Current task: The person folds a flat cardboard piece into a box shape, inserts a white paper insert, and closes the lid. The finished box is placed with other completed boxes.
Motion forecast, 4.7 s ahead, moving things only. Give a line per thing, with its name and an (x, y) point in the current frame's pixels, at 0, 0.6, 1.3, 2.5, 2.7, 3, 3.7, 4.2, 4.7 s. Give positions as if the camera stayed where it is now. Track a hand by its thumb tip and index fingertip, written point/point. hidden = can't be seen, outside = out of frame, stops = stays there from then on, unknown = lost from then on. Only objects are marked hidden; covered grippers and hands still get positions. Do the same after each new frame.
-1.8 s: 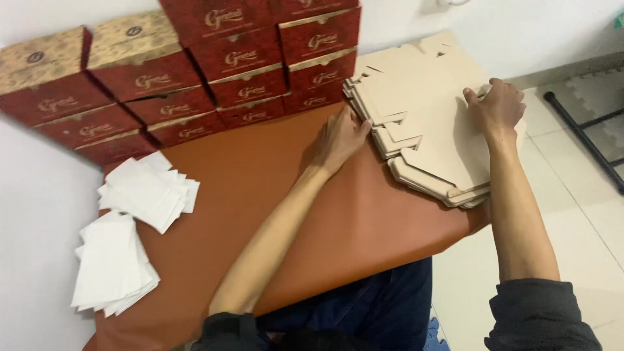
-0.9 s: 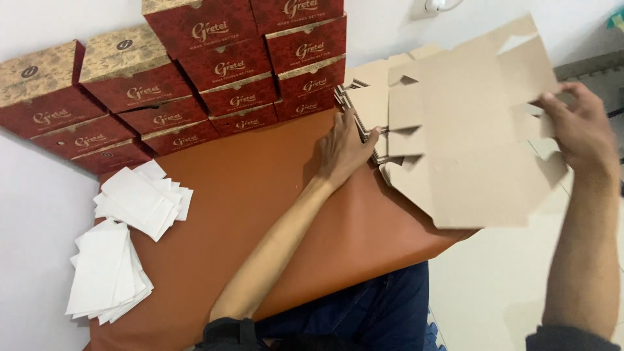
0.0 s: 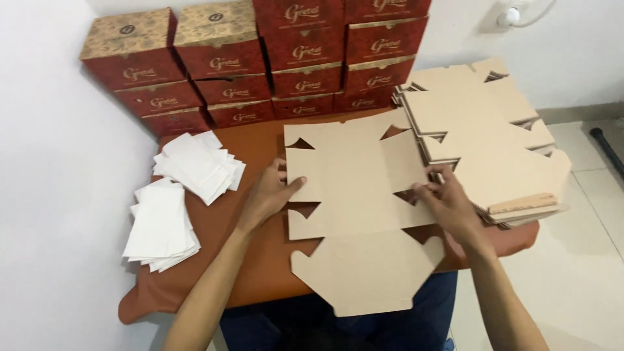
flat die-cut cardboard box blank: (356, 207) (334, 195) stops
left hand: (306, 183)/(289, 166) (282, 170)/(266, 160) (336, 245)/(323, 204) (294, 246)/(277, 226) (292, 246)/(268, 222) (340, 269)/(322, 229) (356, 275)/(337, 232) (305, 255)/(287, 220) (305, 260)/(312, 248)
right hand: (416, 186)/(424, 172) (381, 175)/(394, 159) (389, 241)/(408, 216) (336, 253)/(345, 211) (336, 253)/(344, 212) (342, 250)/(345, 212) (346, 249)/(346, 212) (386, 229)/(401, 197) (381, 242)/(381, 209)

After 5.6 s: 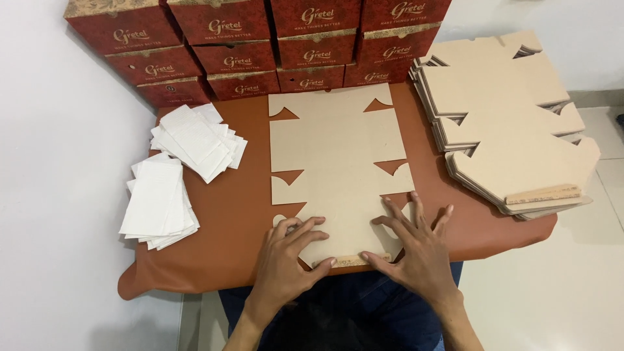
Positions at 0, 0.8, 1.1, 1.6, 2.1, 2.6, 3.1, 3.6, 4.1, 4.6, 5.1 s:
left hand: (334, 260)/(328, 240) (333, 249)/(328, 229) (336, 241)/(337, 218) (336, 240)/(337, 216) (297, 207)/(278, 186) (331, 216)/(311, 181) (343, 224)/(330, 188) (328, 210)/(309, 164) (300, 207)/(293, 194) (269, 235)/(301, 215) (279, 238)/(304, 227)
right hand: (361, 254)/(375, 223) (396, 205)/(399, 203) (390, 189)/(402, 169) (350, 200)/(350, 180) (352, 198)/(349, 183) (350, 198)/(348, 181) (355, 200)/(351, 179) (350, 200)/(347, 170) (389, 198)/(388, 184) (412, 245)/(397, 203) (415, 248)/(391, 219)

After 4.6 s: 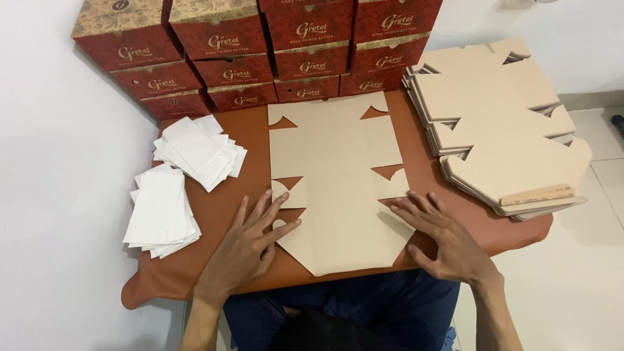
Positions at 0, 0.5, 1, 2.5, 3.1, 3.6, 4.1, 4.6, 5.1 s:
flat die-cut cardboard box blank: (338, 185) (335, 191) (339, 171) (332, 152) (332, 149) stops
left hand: (269, 240)/(300, 219) (279, 243)/(303, 231) (283, 201)/(295, 186) (313, 152)/(290, 124) (314, 150)/(290, 116) (314, 161)/(287, 108) (314, 156)/(282, 97) (296, 141)/(286, 117) (284, 169)/(305, 155)
right hand: (410, 247)/(393, 205) (413, 249)/(389, 221) (414, 174)/(414, 164) (339, 144)/(363, 107) (343, 142)/(349, 114) (343, 155)/(343, 114) (358, 129)/(362, 87) (367, 119)/(374, 101) (386, 156)/(351, 156)

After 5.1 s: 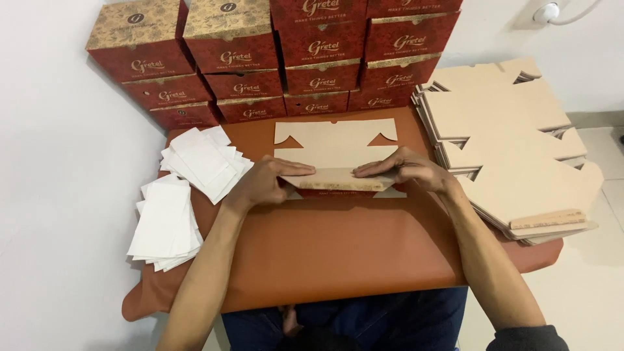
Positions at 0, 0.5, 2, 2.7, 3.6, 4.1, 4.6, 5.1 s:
flat die-cut cardboard box blank: (337, 166) (335, 171) (340, 201) (335, 170) stops
left hand: (290, 187)/(312, 174) (304, 192)/(313, 188) (316, 212)/(321, 206) (327, 201)/(328, 160) (334, 203)/(332, 158) (335, 205)/(332, 159) (327, 191)/(327, 151) (288, 194)/(279, 178)
right hand: (395, 179)/(358, 177) (356, 192)/(348, 186) (373, 180)/(370, 177) (366, 206)/(382, 207) (393, 197)/(399, 169) (345, 221)/(344, 196) stops

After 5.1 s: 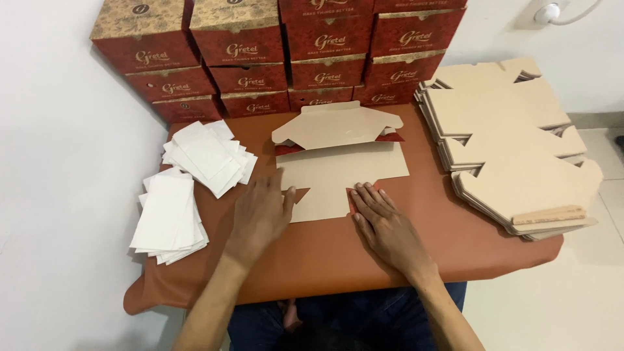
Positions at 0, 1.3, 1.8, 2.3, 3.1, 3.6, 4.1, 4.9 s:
left hand: (292, 189)/(282, 172) (354, 235)/(334, 199) (324, 218)/(320, 167) (318, 223)/(310, 198) (318, 217)/(322, 209) (323, 186)/(319, 182) (342, 210)/(342, 181) (345, 222)/(348, 188)
right hand: (352, 214)/(348, 192) (354, 219)/(351, 191) (376, 207)/(383, 169) (365, 225)/(370, 190) (380, 215)/(381, 200) (378, 188)/(389, 170) (359, 198)/(352, 180) (359, 202)/(352, 185)

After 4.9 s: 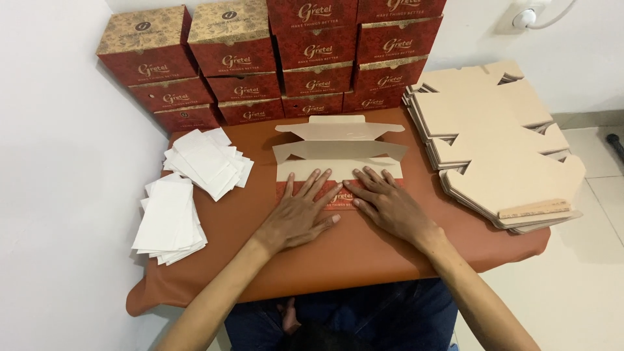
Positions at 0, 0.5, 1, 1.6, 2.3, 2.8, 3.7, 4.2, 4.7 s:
flat die-cut cardboard box blank: (339, 166) (339, 182) (341, 191) stops
left hand: (338, 220)/(341, 188) (346, 234)/(343, 200) (329, 261)/(346, 254) (348, 269)/(340, 263) (349, 267)/(338, 266) (346, 265)/(344, 249) (292, 185)/(294, 179) (322, 231)/(331, 201) (341, 244)/(337, 208)
right hand: (352, 201)/(345, 185) (376, 187)/(373, 181) (390, 179)/(381, 162) (375, 180)/(384, 168) (380, 177)/(381, 164) (335, 224)/(349, 186) (325, 223)/(347, 190) (355, 221)/(345, 191) (364, 222)/(347, 190)

